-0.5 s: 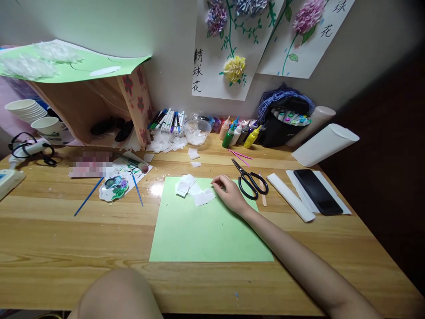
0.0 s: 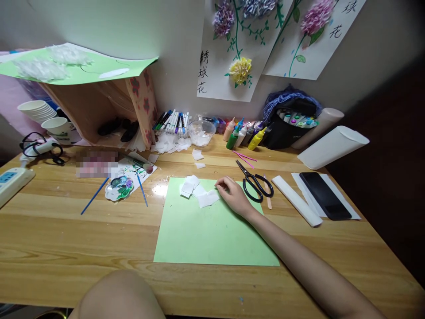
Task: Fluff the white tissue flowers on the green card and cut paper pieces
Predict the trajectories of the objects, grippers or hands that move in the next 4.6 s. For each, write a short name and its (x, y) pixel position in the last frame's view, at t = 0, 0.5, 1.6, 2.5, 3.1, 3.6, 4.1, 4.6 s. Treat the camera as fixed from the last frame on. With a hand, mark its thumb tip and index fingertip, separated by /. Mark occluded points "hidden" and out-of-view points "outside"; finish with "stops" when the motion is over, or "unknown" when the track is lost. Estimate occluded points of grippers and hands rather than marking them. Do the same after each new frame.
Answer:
small white tissue square: (213, 196) (213, 195) (218, 184) (215, 189) stops
small white tissue square: (205, 200) (208, 200) (212, 204) (215, 217) stops
left hand: (180, 214)/(190, 227) (208, 190)/(209, 191) (208, 198)/(210, 198) (209, 192)/(209, 188) (210, 190)/(206, 191) (207, 190)/(205, 191) (209, 190)/(207, 190) (209, 190)/(208, 190)
right hand: (219, 187)/(216, 187) (216, 192)/(216, 192) (222, 181)/(224, 185) (216, 186)/(216, 192) (214, 188)/(209, 193) (213, 191)/(207, 191) (212, 191)/(208, 191) (213, 190)/(212, 191)

